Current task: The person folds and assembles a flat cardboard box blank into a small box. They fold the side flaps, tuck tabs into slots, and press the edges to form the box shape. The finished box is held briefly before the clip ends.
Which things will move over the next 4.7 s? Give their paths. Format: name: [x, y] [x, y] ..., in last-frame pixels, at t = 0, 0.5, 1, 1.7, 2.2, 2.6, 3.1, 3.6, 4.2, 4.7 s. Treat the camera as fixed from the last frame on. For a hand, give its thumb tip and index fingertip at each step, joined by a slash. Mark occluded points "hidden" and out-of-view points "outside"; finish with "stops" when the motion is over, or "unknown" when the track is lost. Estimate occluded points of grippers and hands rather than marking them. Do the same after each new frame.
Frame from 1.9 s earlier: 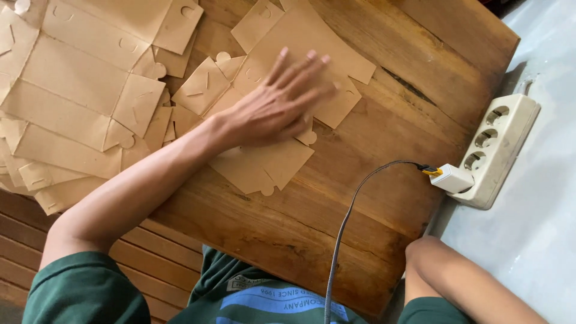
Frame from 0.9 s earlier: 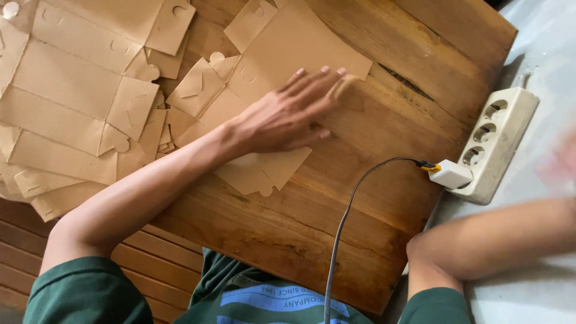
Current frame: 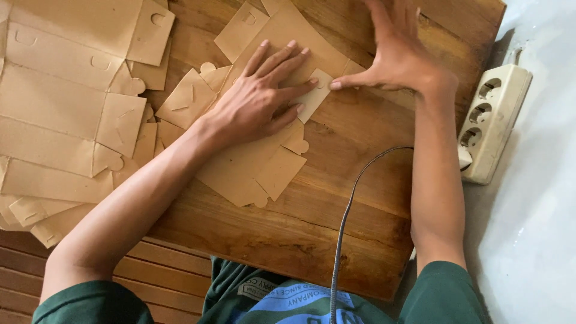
left hand: [298, 109]/[316, 84] [294, 97]/[318, 83] [298, 96]/[317, 83] [299, 97]/[317, 84] [296, 100]/[316, 84] [297, 97]/[317, 82] [297, 97]/[316, 84] [294, 97]/[316, 84] [294, 90]/[302, 79] [265, 58]/[235, 8]
right hand: [330, 89]/outside [307, 111]/outside [319, 101]/outside [319, 101]/outside [304, 121]/outside [319, 102]/outside [330, 87]/outside [308, 114]/outside [306, 122]/[311, 18] [323, 93]/[339, 9]

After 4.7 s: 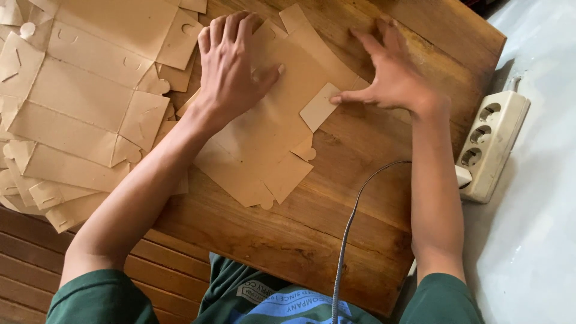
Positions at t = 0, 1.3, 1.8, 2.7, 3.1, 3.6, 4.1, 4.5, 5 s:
brown cardboard box blank: [276, 110] [277, 120] [287, 128] [293, 136] stops
left hand: [280, 68]/[258, 22] [268, 70]/[277, 58] [277, 94]/[274, 97] [267, 95]/[266, 58] [254, 120]/[272, 57] [267, 90]/[268, 53] [270, 81]/[265, 44] [256, 105]/[268, 49] [258, 123]/[269, 42]
right hand: [333, 103]/[352, 29] [319, 126]/[316, 45] [337, 102]/[313, 43] [336, 109]/[293, 85] [335, 106]/[283, 83] stops

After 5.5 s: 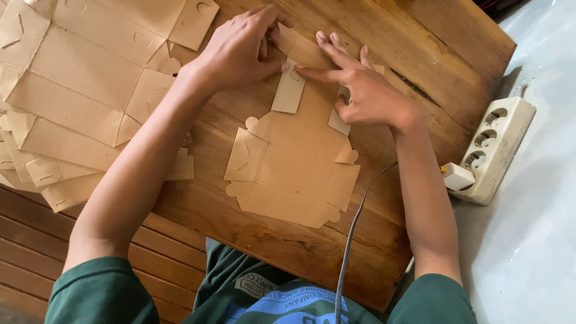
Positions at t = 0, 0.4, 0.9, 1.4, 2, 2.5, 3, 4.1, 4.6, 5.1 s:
brown cardboard box blank: [304, 130] [303, 127] [300, 94] [266, 38] [283, 98] [280, 86] [280, 91] [284, 98] stops
left hand: [283, 70]/[285, 30] [308, 75]/[280, 36] [259, 33]/[248, 38] [265, 9]/[355, 6] [340, 137]/[332, 73] [334, 130]/[343, 55] [329, 149]/[356, 83] [333, 144]/[357, 103] [327, 144]/[348, 100] [332, 145]/[357, 101]
right hand: [351, 102]/[294, 71] [322, 82]/[319, 64] [376, 56]/[371, 51] [399, 34]/[371, 50] [370, 51]/[366, 65] [374, 65]/[365, 40] [353, 90]/[376, 12] [337, 142]/[358, 26] [319, 168]/[315, 50] [332, 149]/[348, 30]

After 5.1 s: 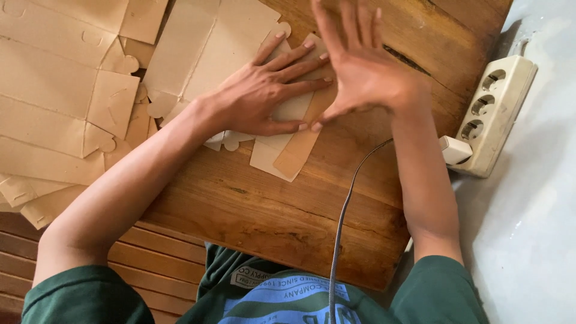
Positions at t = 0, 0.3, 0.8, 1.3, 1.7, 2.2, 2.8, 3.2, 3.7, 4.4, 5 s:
brown cardboard box blank: [252, 85] [254, 85] [254, 84] [255, 84] [255, 83] [255, 85] [254, 84] [254, 84] [256, 81] [269, 64] [264, 56]
left hand: [310, 131]/[333, 79] [309, 129]/[332, 80] [309, 129]/[334, 79] [310, 127]/[334, 78] [303, 119]/[330, 72] [302, 117]/[329, 74] [313, 129]/[316, 54] [318, 152]/[315, 53] [313, 150]/[339, 69] [313, 113]/[306, 77] [317, 135]/[312, 61]
right hand: [313, 135]/outside [326, 110]/outside [337, 96]/outside [311, 133]/[308, 2] [300, 159]/[262, 43] [318, 131]/[312, 1] [349, 61]/[341, 60] [365, 79]/[355, 62] [359, 100]/[354, 96] [335, 124]/[339, 127] [324, 126]/[316, 78]

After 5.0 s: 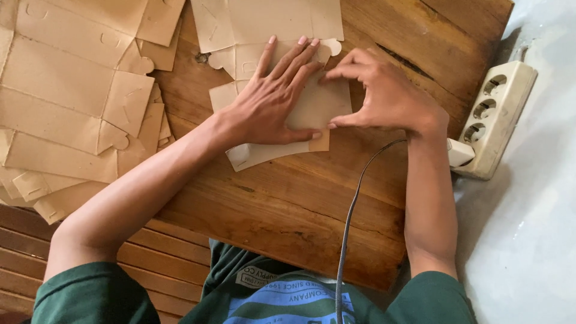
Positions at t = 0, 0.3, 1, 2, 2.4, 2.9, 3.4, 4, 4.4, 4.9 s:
left hand: [324, 136]/[320, 65] [322, 138]/[323, 53] [322, 137]/[323, 53] [321, 139]/[322, 52] [314, 142]/[321, 59] [234, 150]/[229, 122] [234, 174]/[226, 151] [250, 180]/[236, 148] [247, 149]/[244, 136] [257, 154]/[238, 116]
right hand: [331, 127]/[324, 81] [330, 137]/[331, 60] [320, 152]/[324, 38] [323, 144]/[324, 44] [334, 139]/[327, 48] [314, 152]/[282, 97] [315, 150]/[276, 104] [312, 146]/[247, 107] [271, 145]/[247, 107] [264, 154]/[246, 102]

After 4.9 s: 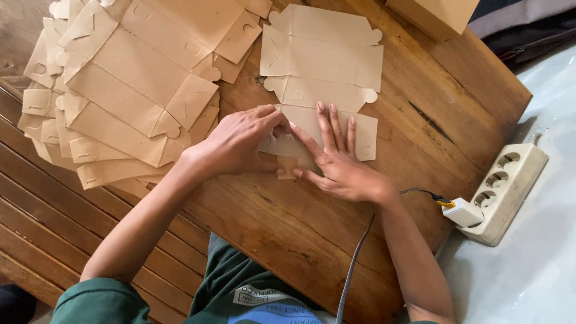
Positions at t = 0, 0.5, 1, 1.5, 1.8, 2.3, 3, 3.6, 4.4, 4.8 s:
brown cardboard box blank: [320, 92] [319, 93] [319, 92] [319, 92] [321, 93] [322, 91] [322, 92] [326, 94] [311, 136] [306, 137]
left hand: [287, 171]/[279, 133] [280, 157]/[281, 133] [279, 175]/[282, 136] [276, 183]/[286, 150] [267, 172]/[270, 160] [276, 151]/[270, 132] [298, 162]/[292, 136] [276, 171]/[283, 163] [281, 201]/[287, 169] [309, 191]/[311, 138]
right hand: [294, 172]/[290, 124] [321, 171]/[302, 136] [350, 166]/[326, 165] [354, 171]/[328, 167] [365, 172]/[352, 166] [357, 158]/[369, 155] [351, 155]/[354, 150] [377, 124]/[372, 133] [370, 114]/[385, 97] [370, 118]/[386, 116]

